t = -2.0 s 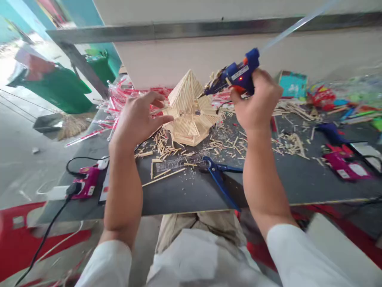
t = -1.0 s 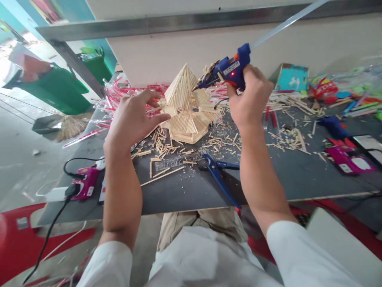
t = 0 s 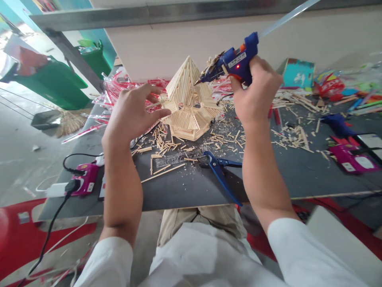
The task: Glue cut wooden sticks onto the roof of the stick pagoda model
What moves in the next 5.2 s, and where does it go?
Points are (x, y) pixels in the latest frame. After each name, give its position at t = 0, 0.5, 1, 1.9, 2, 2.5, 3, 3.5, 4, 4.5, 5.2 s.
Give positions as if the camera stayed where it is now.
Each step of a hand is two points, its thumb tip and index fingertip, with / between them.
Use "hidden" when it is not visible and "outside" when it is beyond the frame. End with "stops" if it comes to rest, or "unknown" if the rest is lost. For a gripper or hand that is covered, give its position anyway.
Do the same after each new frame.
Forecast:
blue hot glue gun: (236, 60) (239, 61) (238, 65) (237, 70) (237, 71) (238, 65) (234, 70) (233, 70) (268, 76) (264, 124) (264, 124)
short wooden stick: (153, 104) (154, 105) (154, 105) (154, 106) (154, 106) (155, 107) (155, 107) (154, 105) (153, 98) (170, 103) (181, 107)
left hand: (169, 112)/(163, 94) (169, 111)/(162, 94) (169, 111)/(161, 94) (169, 113)/(161, 98) (168, 114)/(162, 98) (168, 115)/(163, 99) (171, 116)/(166, 100) (168, 112)/(164, 97) (169, 109)/(166, 85) (185, 113)/(183, 87) (197, 108)/(192, 97)
right hand: (235, 80)/(234, 64) (238, 82)/(235, 64) (238, 83)/(232, 69) (236, 87)/(229, 68) (237, 85)/(231, 70) (231, 84)/(232, 65) (235, 83)/(228, 70) (229, 85)/(228, 73) (253, 92)/(266, 95) (244, 89)/(247, 83) (190, 108)/(196, 102)

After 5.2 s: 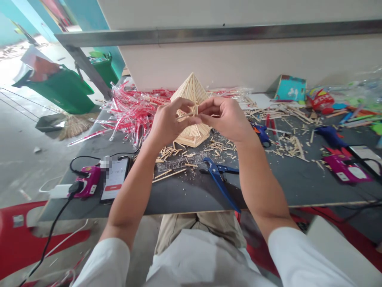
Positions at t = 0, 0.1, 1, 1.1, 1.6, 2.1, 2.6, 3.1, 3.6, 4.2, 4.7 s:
short wooden stick: (184, 116) (184, 112) (185, 109) (185, 108) (178, 105) (180, 108) (177, 109) hidden hidden hidden hidden
left hand: (198, 118)/(194, 108) (194, 111)/(194, 114) (195, 112)/(192, 118) (195, 112)/(191, 117) (187, 104)/(188, 107) (186, 108)/(187, 112) (185, 108)/(184, 100) (197, 112)/(192, 95) (200, 114)/(188, 94) stops
right hand: (193, 118)/(198, 112) (193, 118)/(198, 112) (197, 125)/(192, 109) (195, 126)/(190, 108) (201, 116)/(196, 101) (203, 114)/(196, 97) (201, 114)/(195, 101) (199, 114)/(193, 97) (196, 114)/(195, 98) (198, 111)/(194, 95) (198, 110)/(194, 96)

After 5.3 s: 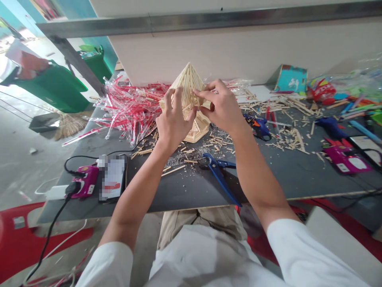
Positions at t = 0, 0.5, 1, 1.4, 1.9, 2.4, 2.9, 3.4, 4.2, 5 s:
right hand: (196, 106)/(192, 91) (199, 107)/(194, 87) (198, 106)/(196, 103) (198, 108)/(198, 99) (197, 107)/(201, 109) (199, 106)/(200, 107) (196, 108)/(193, 93) (199, 106)/(194, 99) (198, 104)/(196, 101) (198, 104)/(193, 91)

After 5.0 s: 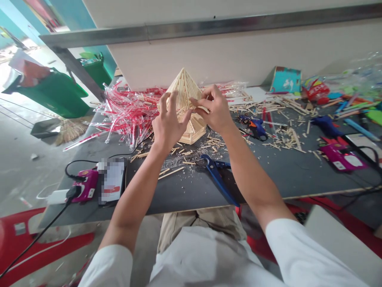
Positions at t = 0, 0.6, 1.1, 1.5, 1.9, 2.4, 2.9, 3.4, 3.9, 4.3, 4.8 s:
right hand: (193, 108)/(189, 95) (196, 107)/(191, 102) (194, 109)/(193, 102) (193, 109)/(192, 105) (194, 108)/(193, 106) (195, 108)/(196, 105) (201, 104)/(198, 101) (202, 103)/(197, 98) (202, 103)/(198, 100) (203, 103)/(198, 98) (205, 104)/(203, 105)

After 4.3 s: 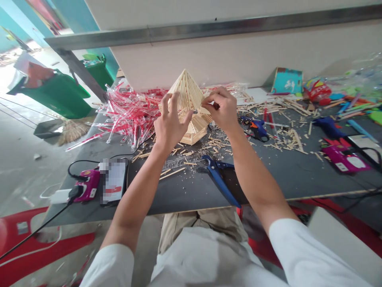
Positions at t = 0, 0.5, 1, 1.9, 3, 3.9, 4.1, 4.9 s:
left hand: (192, 111)/(182, 93) (188, 110)/(182, 93) (139, 97)/(143, 106) (192, 122)/(191, 130) (193, 114)/(193, 121) (176, 121)/(175, 132) (180, 124)/(178, 136) (185, 123)/(181, 133)
right hand: (204, 103)/(199, 99) (206, 105)/(204, 105) (253, 119)/(261, 125) (202, 117)/(200, 117) (204, 118)/(205, 116) (204, 111)/(205, 109) (205, 102)/(204, 97) (193, 96)/(199, 66)

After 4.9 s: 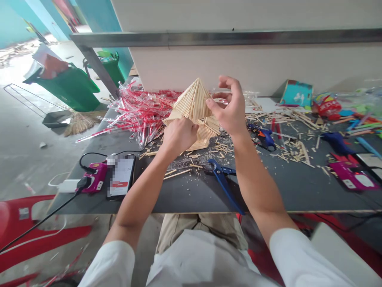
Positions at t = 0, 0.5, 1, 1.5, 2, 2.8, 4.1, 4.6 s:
left hand: (197, 126)/(191, 135) (197, 126)/(192, 135) (196, 125)/(192, 133) (195, 125)/(191, 132) (192, 124)/(189, 129) (194, 123)/(190, 128) (197, 119)/(195, 128) (193, 119)/(191, 127)
right hand: (208, 100)/(217, 72) (198, 93)/(209, 78) (191, 113)/(194, 95) (191, 108)/(195, 98) (192, 111)/(194, 98) (196, 104)/(205, 94) (193, 106)/(205, 92) (190, 100)/(204, 93)

